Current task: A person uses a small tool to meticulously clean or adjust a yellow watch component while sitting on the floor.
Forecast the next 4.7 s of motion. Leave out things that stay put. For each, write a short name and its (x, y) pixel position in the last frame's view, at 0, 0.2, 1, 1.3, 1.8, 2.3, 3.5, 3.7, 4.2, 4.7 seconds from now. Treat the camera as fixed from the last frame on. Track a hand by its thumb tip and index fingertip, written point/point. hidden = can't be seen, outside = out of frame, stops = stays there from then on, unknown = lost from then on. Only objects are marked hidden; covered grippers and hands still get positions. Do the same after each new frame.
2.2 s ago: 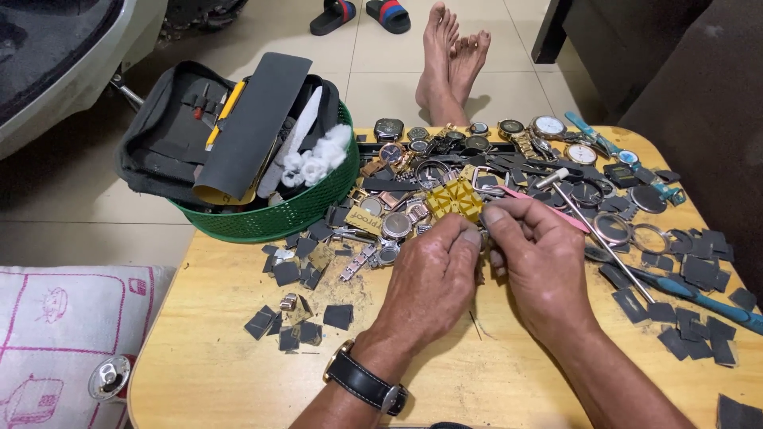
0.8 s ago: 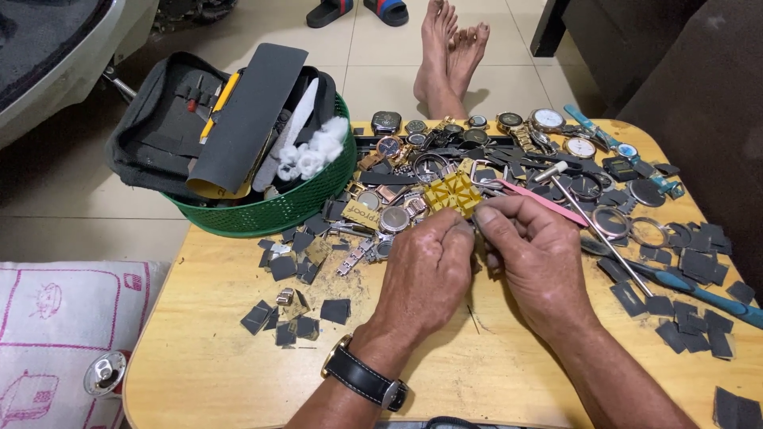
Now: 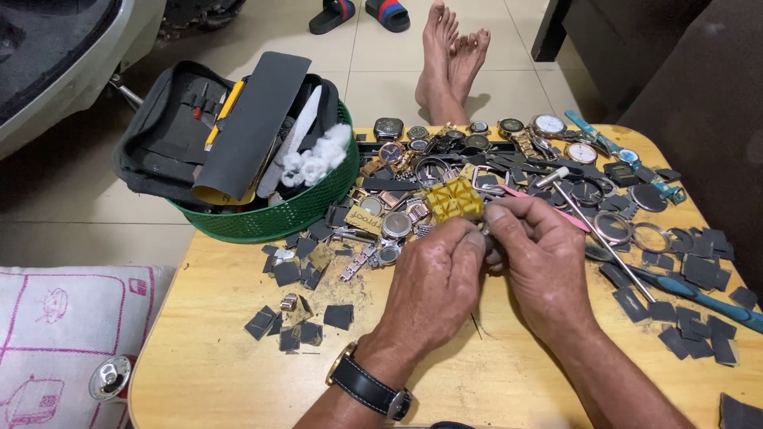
small dark sandpaper piece: (485, 224) (489, 219) (483, 211) (492, 210) (487, 221) (485, 218) (478, 222) (475, 225) (478, 219) (472, 224)
left hand: (467, 237)/(488, 252) (481, 242)/(484, 265) (480, 236)/(487, 227) (488, 239)/(489, 234) (475, 246)/(481, 253) (470, 246)/(481, 254) (461, 239)/(475, 254) (458, 236)/(474, 252) (462, 243)/(479, 256) (469, 242)/(472, 261)
right hand: (491, 209)/(488, 206) (500, 218)/(495, 201) (494, 217)/(489, 203) (503, 213)/(497, 202) (499, 221)/(494, 204) (496, 220)/(492, 207) (486, 218)/(483, 210) (480, 219)/(477, 212) (484, 215)/(481, 210) (480, 227)/(476, 220)

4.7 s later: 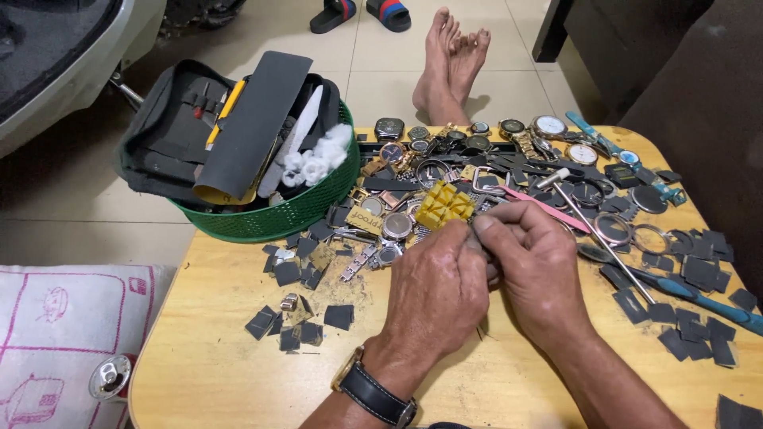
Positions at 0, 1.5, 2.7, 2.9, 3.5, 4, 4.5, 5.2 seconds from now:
small dark sandpaper piece: (473, 225) (477, 223) (482, 210) (472, 215) (480, 216) (477, 217) (481, 214) (476, 221)
right hand: (482, 228)/(478, 221) (488, 221)/(487, 221) (498, 210)/(481, 207) (492, 208)/(468, 220) (488, 215)/(473, 225) (486, 219)/(473, 225) (496, 218)/(475, 190) (484, 221)/(484, 211)

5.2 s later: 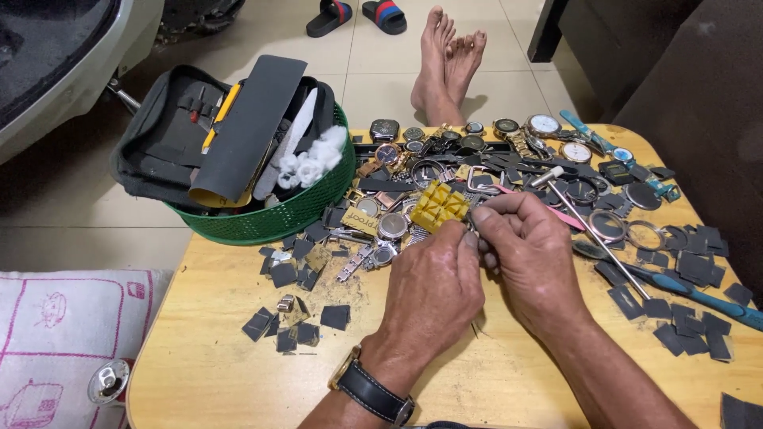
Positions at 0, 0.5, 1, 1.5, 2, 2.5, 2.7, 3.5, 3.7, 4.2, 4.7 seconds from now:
left hand: (469, 240)/(472, 256) (468, 239)/(472, 252) (467, 232)/(480, 249) (462, 231)/(479, 247) (465, 233)/(480, 249) (464, 232)/(482, 246) (461, 230)/(478, 244) (461, 232)/(475, 243) (459, 229)/(474, 244) (463, 222)/(473, 241) (468, 229)/(479, 244)
right hand: (480, 219)/(480, 209) (480, 217)/(481, 212) (478, 208)/(480, 208) (478, 206)/(484, 205) (483, 204)/(488, 204) (479, 207)/(485, 209) (478, 207)/(483, 212) (478, 202)/(484, 208) (477, 204)/(480, 212) (491, 199)/(495, 201) (478, 205)/(478, 202)

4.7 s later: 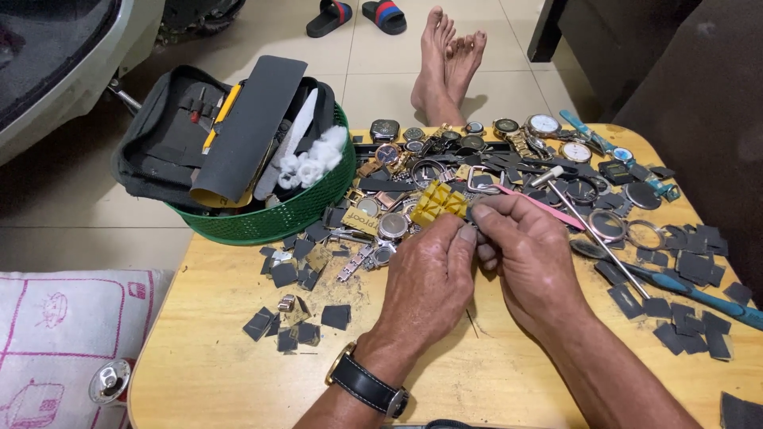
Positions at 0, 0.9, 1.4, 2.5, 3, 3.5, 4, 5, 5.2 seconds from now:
small dark sandpaper piece: (471, 214) (471, 220) (470, 215) (472, 226) (474, 210) (470, 218) (465, 217) (457, 232) (459, 223)
left hand: (465, 230)/(476, 245) (474, 242)/(475, 254) (460, 237)/(461, 227) (456, 236)/(464, 230) (476, 234)/(466, 242) (464, 240)/(470, 248) (452, 232)/(458, 225) (441, 229)/(447, 224) (444, 229)/(449, 226)
right hand: (474, 206)/(474, 203) (476, 222)/(475, 204) (478, 215)/(470, 206) (484, 223)/(467, 207) (486, 207)/(472, 200) (478, 220)/(469, 206) (475, 219)/(469, 204) (466, 234)/(467, 197) (468, 220)/(468, 200)

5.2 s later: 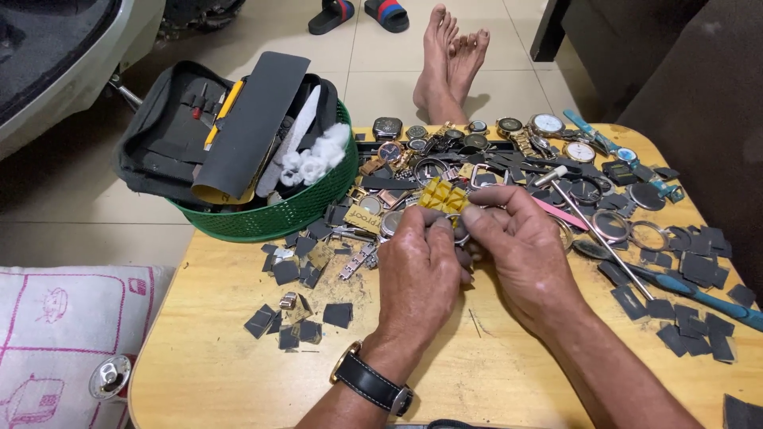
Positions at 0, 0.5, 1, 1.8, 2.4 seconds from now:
right hand: (472, 218)/(472, 197) (471, 234)/(474, 204) (471, 229)/(467, 199) (478, 218)/(472, 200) (482, 213)/(473, 199)

